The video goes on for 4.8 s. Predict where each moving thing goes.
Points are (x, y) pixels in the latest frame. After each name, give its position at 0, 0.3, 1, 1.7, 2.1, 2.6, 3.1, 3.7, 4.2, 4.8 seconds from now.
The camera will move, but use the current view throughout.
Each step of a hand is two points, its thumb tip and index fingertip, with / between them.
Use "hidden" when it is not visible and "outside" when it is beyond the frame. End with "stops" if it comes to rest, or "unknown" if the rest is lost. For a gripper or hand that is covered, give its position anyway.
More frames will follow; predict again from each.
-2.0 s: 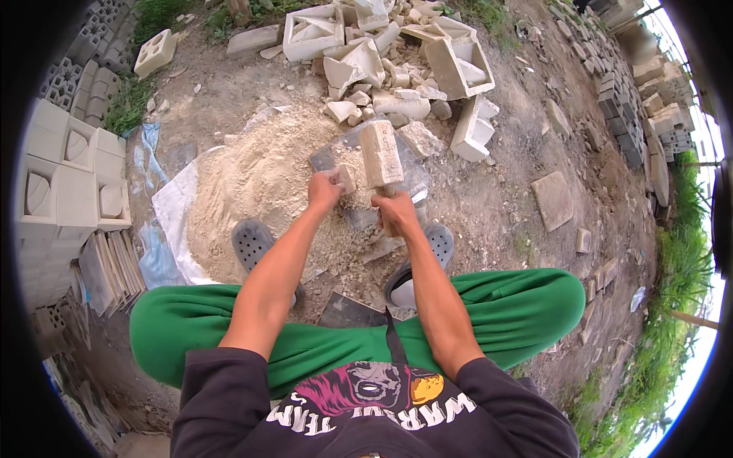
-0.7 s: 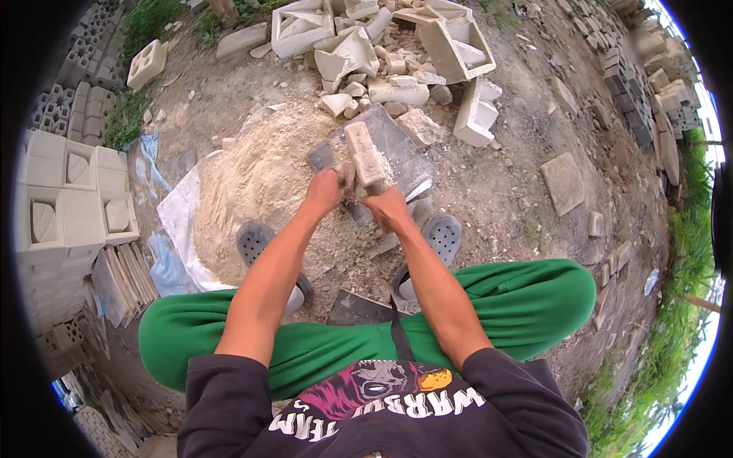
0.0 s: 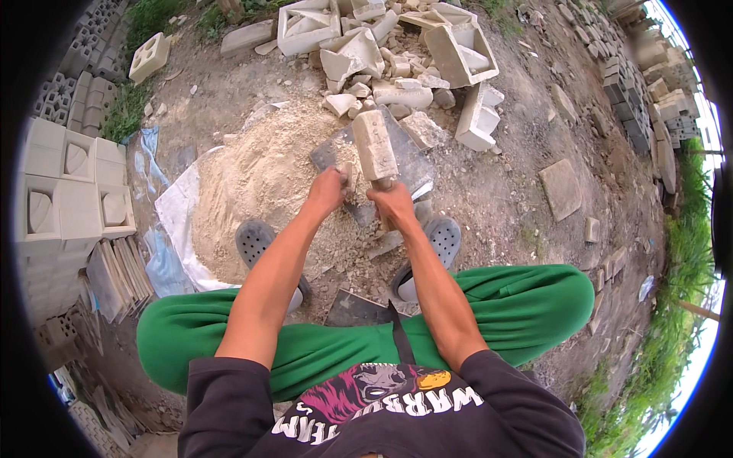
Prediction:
wooden block mallet: (376, 152) (388, 150) (370, 157) (381, 125) (372, 166) (389, 142) (380, 165) (382, 168) (377, 167) (374, 166)
right hand: (370, 191)/(376, 199) (369, 189)/(374, 194) (369, 196)/(375, 200) (369, 173)/(375, 179) (370, 205)/(376, 210) (384, 187)/(389, 191) (377, 202)/(383, 205) (377, 205)/(382, 208) (375, 202)/(382, 203) (375, 204)/(379, 208)

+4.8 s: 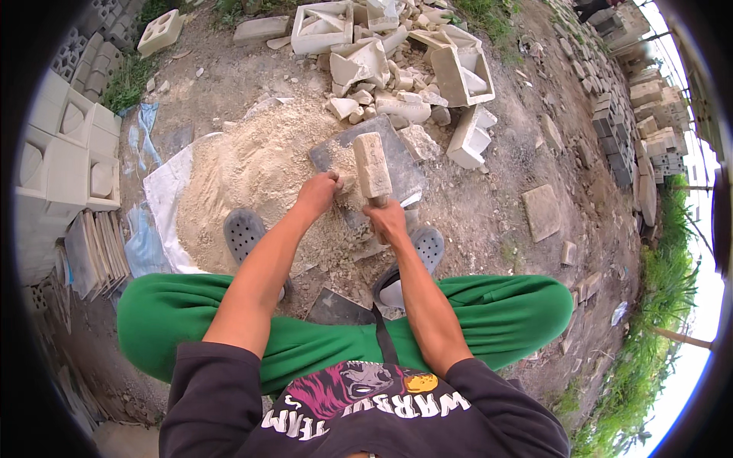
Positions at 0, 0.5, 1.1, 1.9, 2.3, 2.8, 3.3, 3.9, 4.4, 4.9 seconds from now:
wooden block mallet: (372, 172) (375, 178) (405, 178) (386, 153) (372, 164) (376, 162) (370, 175) (408, 179) (407, 172) (359, 177)
small beige concrete chunk: (342, 183) (348, 181) (330, 164) (337, 181) (338, 184) (340, 181) (340, 182) (333, 145) (340, 163) (340, 185)
left hand: (341, 188)/(340, 186) (342, 185)/(342, 183) (331, 176)/(328, 158) (345, 194)/(336, 181) (345, 194)/(336, 185) (346, 195)/(338, 183) (345, 190)/(336, 178) (334, 156)/(331, 138) (347, 175)/(341, 158) (347, 191)/(340, 180)
right hand: (369, 208)/(372, 213) (368, 213)/(375, 215) (389, 214)/(393, 219) (370, 196)/(376, 199) (368, 204)/(373, 208) (371, 202)/(375, 209) (369, 213)/(375, 218) (393, 212)/(396, 217) (392, 206)/(395, 213) (364, 208)/(372, 213)

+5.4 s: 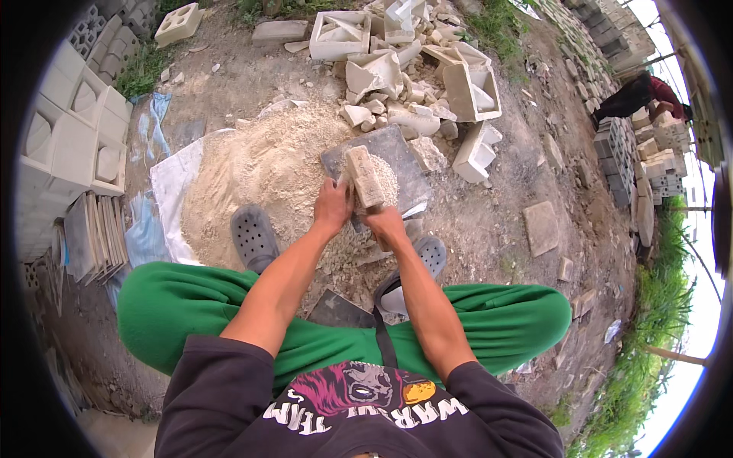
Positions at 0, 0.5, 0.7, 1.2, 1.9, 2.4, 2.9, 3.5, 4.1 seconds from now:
wooden block mallet: (365, 183) (359, 185) (369, 178) (414, 202) (399, 187) (391, 177) (389, 170) (372, 183) (374, 168)
left hand: (349, 197)/(345, 185) (345, 200)/(343, 184) (343, 198)/(342, 185) (351, 217)/(346, 201) (361, 198)/(352, 187) (349, 193)/(340, 181) (355, 193)/(348, 181) (352, 190)/(345, 186) (342, 188)/(341, 181)
right hand: (364, 215)/(374, 219) (365, 214)/(372, 218) (370, 216)/(375, 222) (396, 231)/(400, 238) (382, 220)/(386, 224) (381, 213)/(385, 218) (374, 206)/(377, 212) (368, 215)/(373, 222) (367, 206)/(370, 214)

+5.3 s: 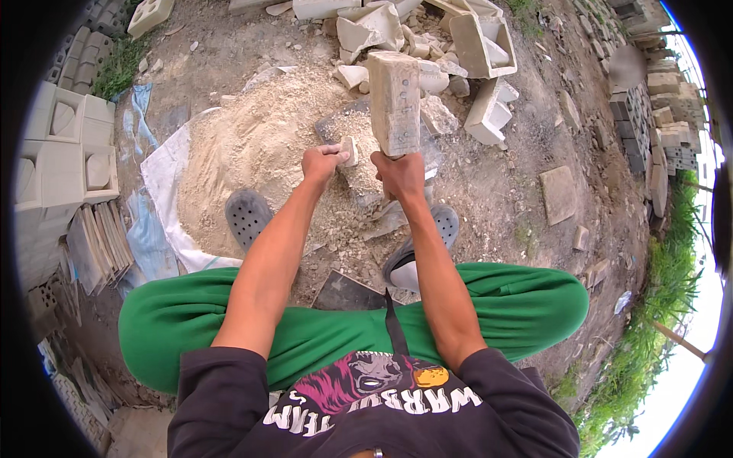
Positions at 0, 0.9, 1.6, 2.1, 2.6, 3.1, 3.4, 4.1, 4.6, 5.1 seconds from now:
wooden block mallet: (395, 111) (381, 140) (399, 116) (413, 112) (401, 114) (404, 114) (386, 136) (406, 119) (402, 118) (401, 128)
left hand: (349, 156)/(340, 149) (352, 152)/(343, 147) (356, 162)/(352, 150) (356, 163)/(355, 157) stops
right hand: (373, 158)/(378, 168) (379, 182)/(385, 191) (382, 165)/(388, 163) (388, 158)/(392, 163) (379, 161)/(386, 163) (381, 159)/(386, 165) (379, 177)/(384, 183) (376, 163)/(383, 166) (378, 162)/(383, 169) (377, 170)/(382, 171)

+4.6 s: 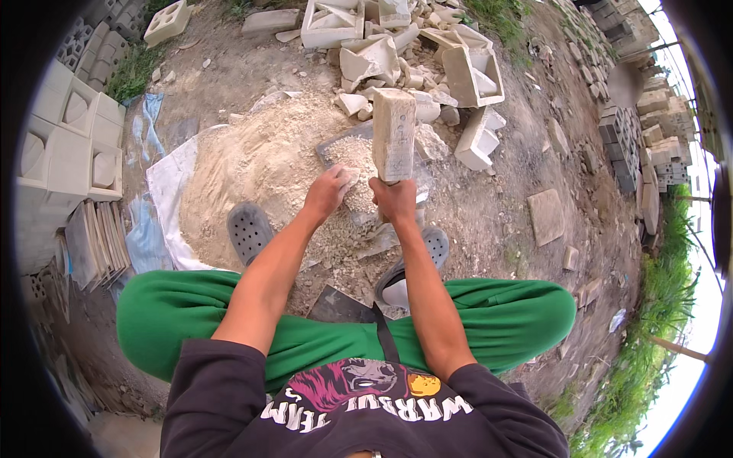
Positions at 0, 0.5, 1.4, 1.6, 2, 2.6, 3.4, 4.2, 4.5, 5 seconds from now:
wooden block mallet: (393, 142) (392, 152) (387, 153) (403, 151) (398, 179) (398, 144) (372, 173) (387, 159) (376, 172) (434, 181)
small beige concrete chunk: (349, 177) (348, 178) (346, 171) (341, 180) (348, 181) (345, 180) (349, 180) (350, 180) (350, 179) (329, 193)
left hand: (348, 185)/(351, 179) (346, 184)/(347, 182) (345, 186)/(345, 176) (344, 190)/(340, 179) (360, 201)/(353, 190) (351, 190)/(344, 181) (352, 186)/(349, 172) (353, 189)/(349, 178) (351, 184)/(347, 174) (336, 200)/(325, 189)
right hand: (370, 183)/(374, 190) (369, 191)/(374, 192) (377, 198)/(382, 207) (388, 194)/(393, 200) (387, 215)/(393, 221) (384, 189)/(388, 195) (372, 205)/(379, 210) (375, 200)/(381, 205) (375, 212)/(385, 217) (408, 207)/(410, 215)

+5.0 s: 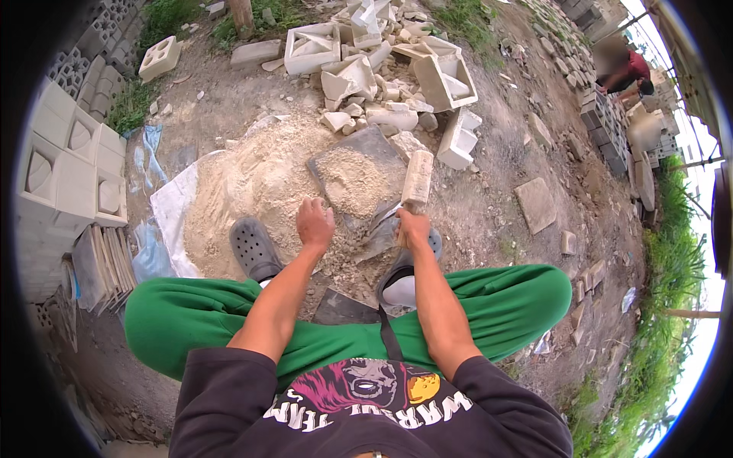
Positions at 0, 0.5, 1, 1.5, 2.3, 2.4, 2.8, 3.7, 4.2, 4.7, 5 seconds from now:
wooden block mallet: (417, 184) (414, 184) (424, 139) (324, 167) (327, 179) (308, 187) (344, 175) (427, 161) (377, 185) stops
small beige concrete chunk: (321, 207) (298, 211) (298, 211) (298, 211) (298, 211) (298, 211) (298, 211) (298, 211) (298, 211) (315, 202) (330, 189)
square dark gray slab: (363, 175) (355, 176) (334, 165) (267, 181) (272, 164) (264, 173) (272, 158) (355, 174) (351, 180) stops
left hand: (327, 212)/(315, 203) (329, 202)/(345, 218) (298, 193)/(322, 206) (246, 203)/(260, 205) (256, 203)/(261, 198) (256, 206)/(260, 202) (260, 200)/(264, 194) (339, 209)/(320, 204) (314, 216)/(295, 206) (319, 209)/(311, 190) (331, 193)/(325, 171)
right hand: (395, 212)/(398, 220) (399, 209)/(402, 213) (397, 172)/(400, 176) (320, 210)/(324, 206) (316, 218)/(322, 213) (315, 222)/(321, 221) (315, 220)/(320, 214) (401, 186)/(401, 190) (368, 215)/(372, 222) (363, 219)/(366, 225) (364, 219)/(367, 225)

